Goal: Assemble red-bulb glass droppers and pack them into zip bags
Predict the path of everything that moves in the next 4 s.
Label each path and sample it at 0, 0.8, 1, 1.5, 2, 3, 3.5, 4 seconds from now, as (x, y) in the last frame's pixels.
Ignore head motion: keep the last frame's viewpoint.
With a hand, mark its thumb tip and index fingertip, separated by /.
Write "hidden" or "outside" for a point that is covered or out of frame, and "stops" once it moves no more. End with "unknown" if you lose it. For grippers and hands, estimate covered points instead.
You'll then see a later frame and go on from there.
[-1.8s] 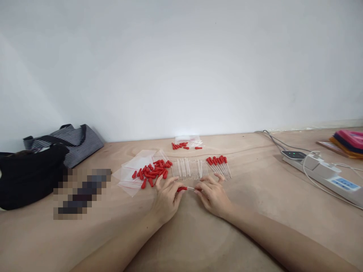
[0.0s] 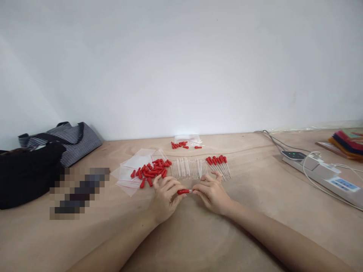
red rubber bulb: (183, 192) (209, 160) (206, 162) (207, 161) hidden hidden hidden hidden
glass dropper tube: (196, 192) (214, 169) (211, 169) hidden hidden hidden hidden hidden
red rubber bulb: hidden hidden hidden hidden (162, 175) (180, 197) (181, 191) (181, 189)
glass dropper tube: hidden hidden hidden hidden (207, 171) (202, 192) (199, 189) (195, 189)
left hand: (186, 193)/(186, 192) (171, 184)/(171, 177) (168, 182)/(166, 177) (165, 177)/(162, 175) (166, 174)/(164, 175) (179, 199)/(182, 195) (182, 192)/(183, 191) (182, 189)/(185, 189)
right hand: (196, 190)/(192, 193) (214, 165)/(214, 166) (211, 165)/(212, 169) (213, 166)/(213, 165) (211, 168)/(213, 172) (207, 193)/(211, 192) (203, 188)/(203, 190) (198, 190)/(194, 191)

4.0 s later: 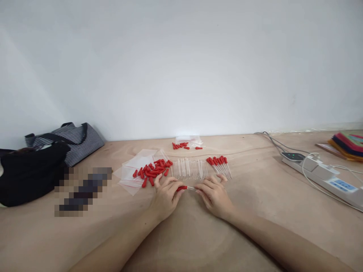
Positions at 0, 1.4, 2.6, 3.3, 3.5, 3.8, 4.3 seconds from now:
red rubber bulb: (182, 188) (187, 197) (183, 190) (210, 161) (209, 161) (209, 161) hidden
glass dropper tube: (196, 189) (194, 197) (194, 190) (217, 171) (216, 172) (216, 172) hidden
left hand: (183, 189)/(186, 188) (189, 195)/(189, 196) (185, 190)/(187, 190) (174, 186)/(175, 177) (173, 185)/(175, 178) (172, 184)/(173, 178) (166, 177)/(163, 174)
right hand: (198, 189)/(195, 190) (194, 196)/(194, 201) (197, 190)/(196, 195) (220, 166)/(221, 170) (218, 167)/(220, 169) (216, 165)/(218, 168) (210, 167)/(210, 169)

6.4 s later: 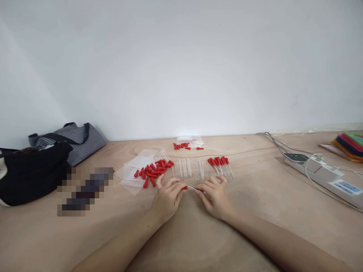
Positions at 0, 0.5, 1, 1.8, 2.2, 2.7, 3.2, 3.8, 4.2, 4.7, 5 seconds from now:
red rubber bulb: (185, 188) (185, 195) (187, 197) (184, 192) (205, 162) (209, 162) (208, 161) hidden hidden hidden hidden
glass dropper tube: (196, 190) (195, 195) (195, 196) (197, 192) (213, 171) (214, 172) hidden hidden hidden hidden hidden
red rubber bulb: hidden hidden hidden hidden hidden hidden (160, 177) (176, 197) (185, 202) (183, 189) (184, 189)
glass dropper tube: hidden hidden hidden hidden hidden hidden (204, 171) (203, 179) (201, 183) (197, 190) (195, 191)
left hand: (184, 189)/(188, 189) (187, 193)/(189, 196) (188, 196)/(190, 199) (186, 192)/(186, 192) (176, 185)/(175, 176) (167, 179)/(164, 176) (162, 177)/(158, 180) (183, 192)/(177, 203) (181, 199)/(187, 201) (183, 191)/(185, 191) (184, 190)/(186, 192)
right hand: (199, 190)/(194, 192) (199, 195)/(193, 195) (202, 195)/(195, 197) (195, 192)/(194, 195) (212, 170)/(214, 177) (213, 166)/(215, 169) (208, 170)/(208, 170) (206, 183)/(209, 186) (208, 186)/(201, 185) (202, 191)/(200, 193) (199, 194)/(194, 192)

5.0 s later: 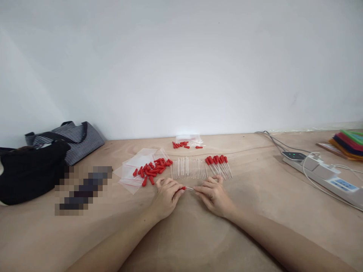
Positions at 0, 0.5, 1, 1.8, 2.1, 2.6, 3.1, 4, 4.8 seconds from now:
red rubber bulb: (183, 188) (183, 192) (185, 197) (206, 156) (208, 161) (208, 161) hidden hidden hidden
glass dropper tube: (194, 190) (194, 192) (194, 196) (214, 167) (215, 172) (215, 172) hidden hidden hidden
red rubber bulb: hidden hidden hidden hidden hidden hidden hidden (159, 167) (183, 194)
glass dropper tube: hidden hidden hidden hidden hidden hidden hidden (200, 171) (197, 192)
left hand: (182, 189)/(185, 191) (184, 192)/(185, 196) (187, 196)/(187, 198) (173, 183)/(173, 173) (171, 182)/(172, 176) (161, 176)/(161, 172) (161, 168)/(160, 167) (161, 167)/(160, 167) (183, 194)/(186, 194)
right hand: (198, 192)/(193, 191) (197, 193)/(193, 195) (194, 193)/(195, 202) (214, 167)/(213, 170) (220, 166)/(219, 166) (218, 165)/(217, 165) (208, 166)/(209, 170) (202, 177)/(203, 178) (199, 192)/(202, 192)

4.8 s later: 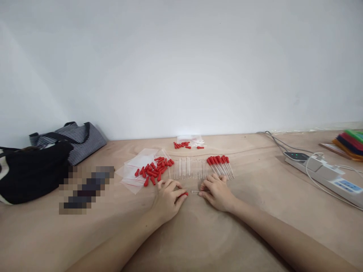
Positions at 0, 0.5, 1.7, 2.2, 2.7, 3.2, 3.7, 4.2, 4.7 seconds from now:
red rubber bulb: (185, 194) (184, 190) (187, 196) (184, 195) (183, 193) (208, 158) (209, 161) (209, 161) hidden
glass dropper tube: (199, 193) (197, 190) (195, 196) (195, 195) (195, 193) (216, 169) (216, 172) hidden hidden
left hand: (185, 194)/(188, 194) (185, 191)/(187, 191) (189, 196)/(191, 196) (186, 193)/(189, 194) (186, 193)/(188, 194) (176, 187)/(177, 178) (175, 188)/(176, 183) (161, 177)/(161, 176) (161, 177)/(157, 179)
right hand: (200, 192)/(203, 192) (200, 189)/(200, 192) (196, 193)/(197, 203) (200, 194)/(198, 197) (196, 192)/(197, 199) (217, 168)/(215, 170) (221, 167)/(220, 167) (194, 172)/(196, 174) (174, 180)/(176, 182)

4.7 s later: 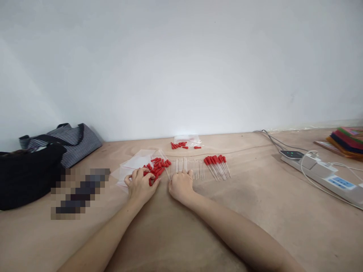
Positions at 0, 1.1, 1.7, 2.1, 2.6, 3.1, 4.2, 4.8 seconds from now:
red rubber bulb: (151, 181) (180, 186) (178, 186) (179, 188) (181, 192) (183, 196) (189, 175) (206, 160)
glass dropper tube: (169, 177) (194, 184) (193, 186) (190, 188) (191, 191) (192, 195) (200, 181) (210, 169)
left hand: (158, 178)/(154, 180) (180, 188)/(182, 187) (179, 187)/(181, 187) (181, 188)/(182, 190) (182, 191)/(185, 194) (185, 195)/(186, 198) (176, 189)/(174, 176) (165, 181)/(163, 179)
right hand: (172, 181)/(173, 183) (200, 184)/(200, 187) (197, 186)/(194, 189) (193, 189)/(189, 189) (195, 191)/(189, 191) (192, 193)/(191, 200) (199, 181)/(198, 184) (208, 164)/(208, 165)

